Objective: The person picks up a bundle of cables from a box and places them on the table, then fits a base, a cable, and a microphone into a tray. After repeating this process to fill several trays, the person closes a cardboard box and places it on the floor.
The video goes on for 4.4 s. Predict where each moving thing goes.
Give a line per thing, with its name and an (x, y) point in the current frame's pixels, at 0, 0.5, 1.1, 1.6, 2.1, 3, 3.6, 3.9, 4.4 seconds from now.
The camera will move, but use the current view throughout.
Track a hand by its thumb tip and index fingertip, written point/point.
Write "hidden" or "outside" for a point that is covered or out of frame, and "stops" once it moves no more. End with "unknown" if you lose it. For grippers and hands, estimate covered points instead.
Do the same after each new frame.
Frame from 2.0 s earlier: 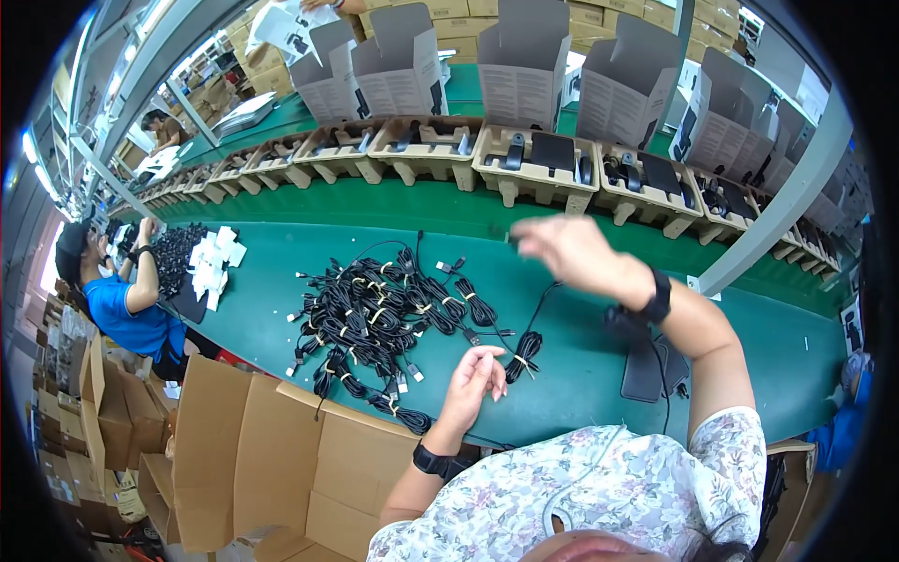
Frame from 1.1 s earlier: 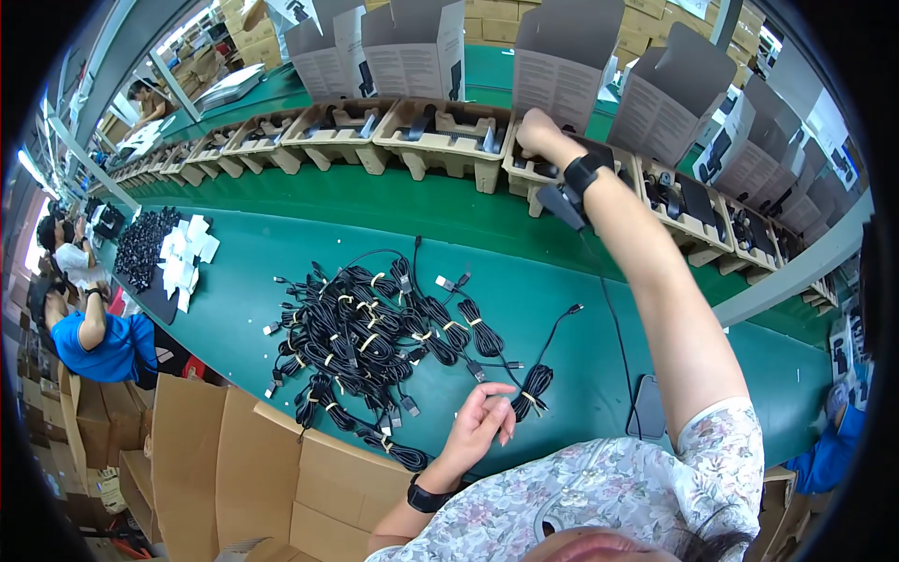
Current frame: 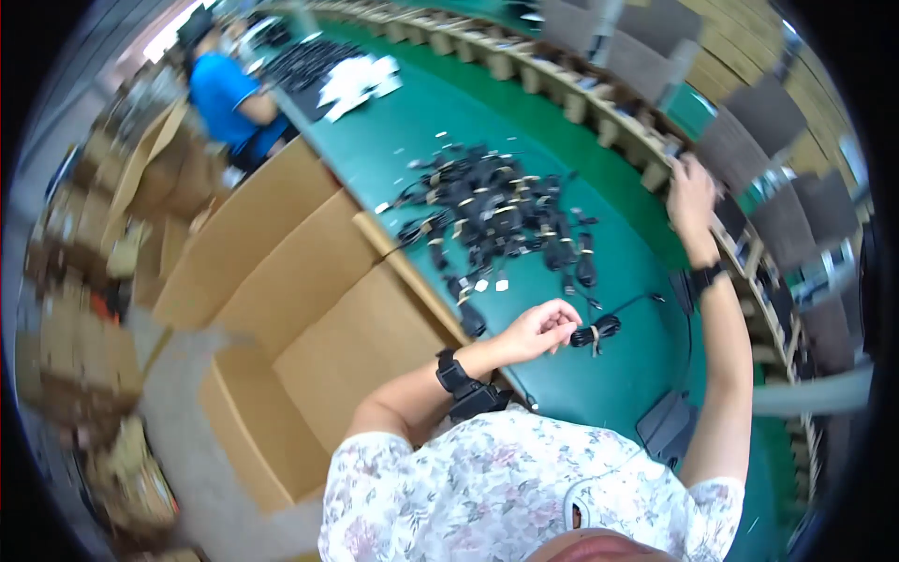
empty open cardboard box: (316, 337) (322, 367) (225, 414) (320, 554) stops
taped cardboard box of cables: hidden hidden (347, 346) (347, 346) (348, 352) (361, 374) (361, 377) (369, 375) (377, 382)
left hand: (568, 327)/(573, 316) (455, 408)/(439, 390) (241, 404)/(223, 400) (290, 419)/(292, 417) (337, 367)/(328, 356) (439, 449)/(432, 422) (430, 413)/(429, 396) (439, 407)/(441, 388) (436, 401)/(443, 383)
right hand: (675, 182)/(670, 166) (623, 267)/(619, 258) (626, 262)/(620, 255) (643, 265)/(637, 257) (651, 267)/(646, 260) (641, 264)/(636, 257) (648, 263)/(643, 255) (665, 264)/(662, 257) (675, 261)/(674, 254)

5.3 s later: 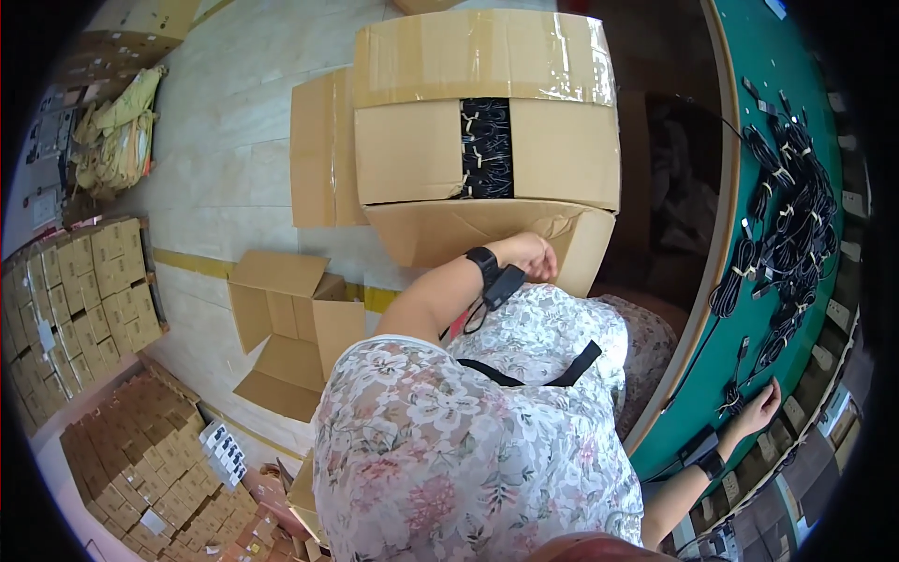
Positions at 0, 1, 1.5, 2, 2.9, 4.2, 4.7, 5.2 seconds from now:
taped cardboard box of cables: (486, 149) (486, 151) (490, 144) (505, 132) (518, 141) (499, 131) (523, 146) (504, 141)
left hand: (539, 255)/(548, 259) (579, 245)/(581, 239) (609, 175)/(587, 163) (554, 75)/(549, 52) (606, 83)/(588, 60) (537, 43)/(527, 36) (498, 120)/(503, 94) (441, 106)/(467, 80)
right hand: (771, 385)/(773, 378) (765, 396)/(768, 389) (761, 386)/(763, 378) (759, 389)/(761, 381) (755, 403)/(756, 397) (754, 398)/(756, 391) (756, 381)/(759, 376) (758, 364)/(762, 360)

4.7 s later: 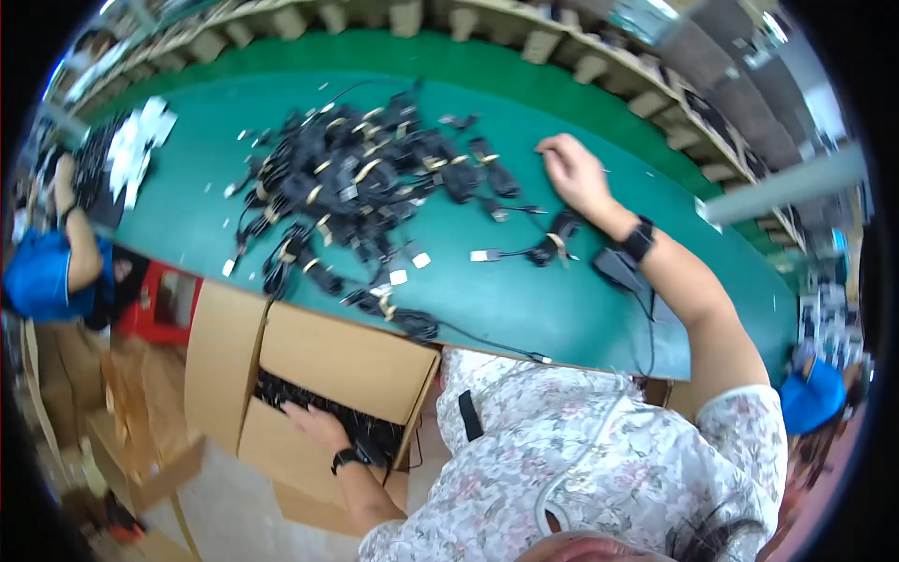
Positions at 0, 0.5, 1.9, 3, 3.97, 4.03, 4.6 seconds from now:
taped cardboard box of cables: (327, 400) (327, 415) (311, 432) (324, 403) (321, 411) (321, 411) (320, 400)
left hand: (309, 407)/(288, 399) (297, 449)/(277, 427) (371, 398)/(375, 404) (439, 293)/(435, 279) (383, 448)/(390, 439) (382, 453)/(389, 443) (378, 461)/(387, 454)
right hand: (552, 154)/(546, 149) (531, 152)/(527, 146) (544, 133)/(536, 128) (546, 140)/(536, 133) (299, 264)/(274, 270) (308, 227)/(284, 232) (417, 267)/(385, 274)

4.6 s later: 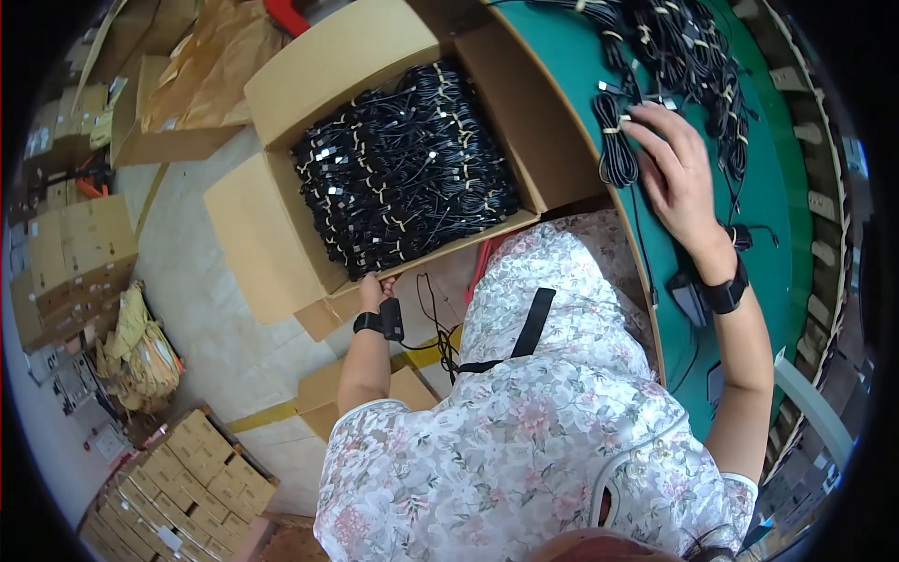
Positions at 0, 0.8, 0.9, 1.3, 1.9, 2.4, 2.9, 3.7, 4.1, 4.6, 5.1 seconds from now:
taped cardboard box of cables: (398, 169) (416, 165) (428, 179) stops
bunch of coiled black cables: hidden hidden hidden (474, 162) (441, 155) (434, 152) (418, 141) outside (772, 128) (747, 180) (740, 164)
black square base: hidden hidden hidden hidden (734, 380) (734, 380) (731, 378) (707, 371) (696, 381) (846, 384) (828, 378)
left hand: (374, 270)/(386, 271) (421, 282)/(433, 282) (447, 272)/(457, 275) (510, 173)/(506, 130) (456, 188)/(476, 145) (448, 187)/(470, 147) (426, 173)/(417, 145) unknown
right hand: (656, 141)/(637, 116) (660, 143)/(643, 118) (659, 144)/(643, 119) (732, 218)/(729, 194) (745, 425)/(753, 417) (713, 391)/(741, 378) (691, 402)/(735, 359) (709, 375)/(725, 332) (699, 387)/(717, 368) (838, 388)/(840, 392) (828, 388)/(829, 392)

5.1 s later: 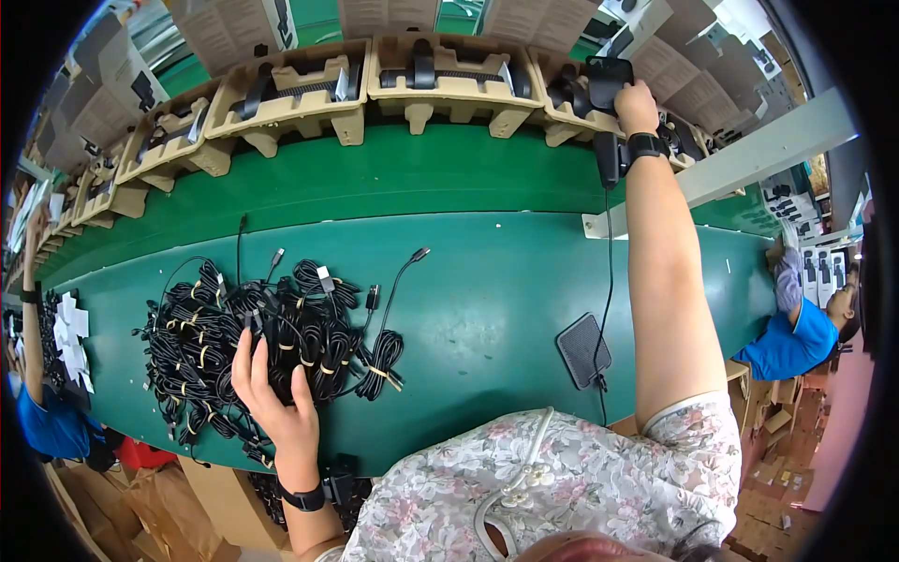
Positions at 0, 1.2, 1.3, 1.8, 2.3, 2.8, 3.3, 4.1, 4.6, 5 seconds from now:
coiled black USB cable: hidden (343, 262) (350, 258) (431, 312) (509, 265) (472, 361) (575, 69) (570, 70) hidden hidden
left hand: (298, 370)/(261, 343) (306, 374)/(281, 351) (298, 378)/(264, 357) (398, 323)/(301, 288) (435, 358)/(407, 323) (471, 320)/(487, 335) (394, 298)/(404, 282) (392, 315)/(401, 301) (393, 317)/(401, 301) unknown
right hand: (619, 86)/(626, 80) (329, 275)/(339, 257) (331, 257)/(340, 250) (419, 279)/(392, 273) (503, 256)/(493, 245) (474, 344)/(462, 328) (573, 82)/(580, 70) (562, 65)/(570, 66) (573, 78)/(580, 79) (508, 192)/(520, 167)

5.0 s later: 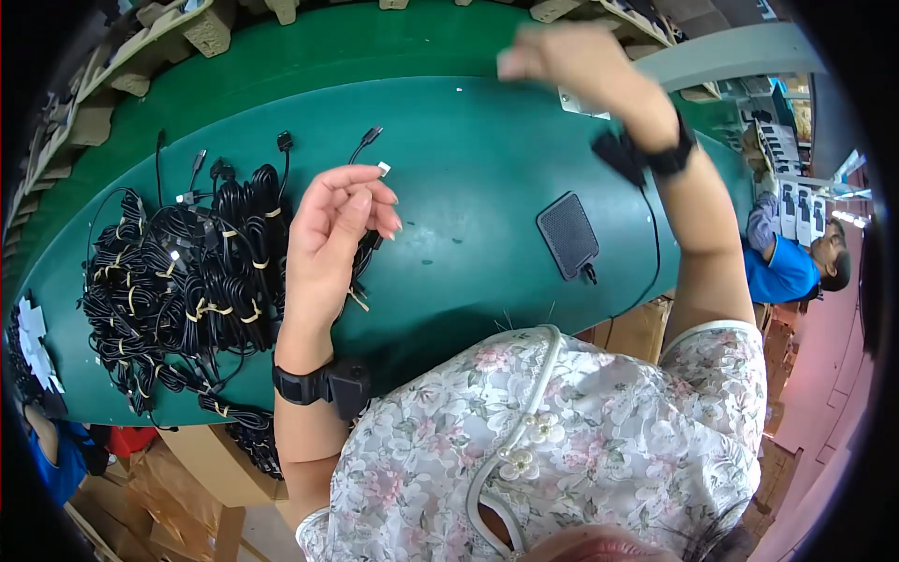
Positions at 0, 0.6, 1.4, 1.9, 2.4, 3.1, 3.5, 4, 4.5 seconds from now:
black square base: (567, 236) (549, 222) outside hidden hidden hidden hidden hidden hidden
coiled black USB cable: hidden hidden hidden hidden (311, 161) (381, 59) (333, 94) (361, 171) outside
right hand: (524, 60)/(534, 39) (552, 222)/(546, 182) outside (302, 181)/(259, 191) (347, 154)/(283, 141) (399, 80)/(374, 44) (336, 102)/(306, 53) (393, 190)/(328, 179) outside

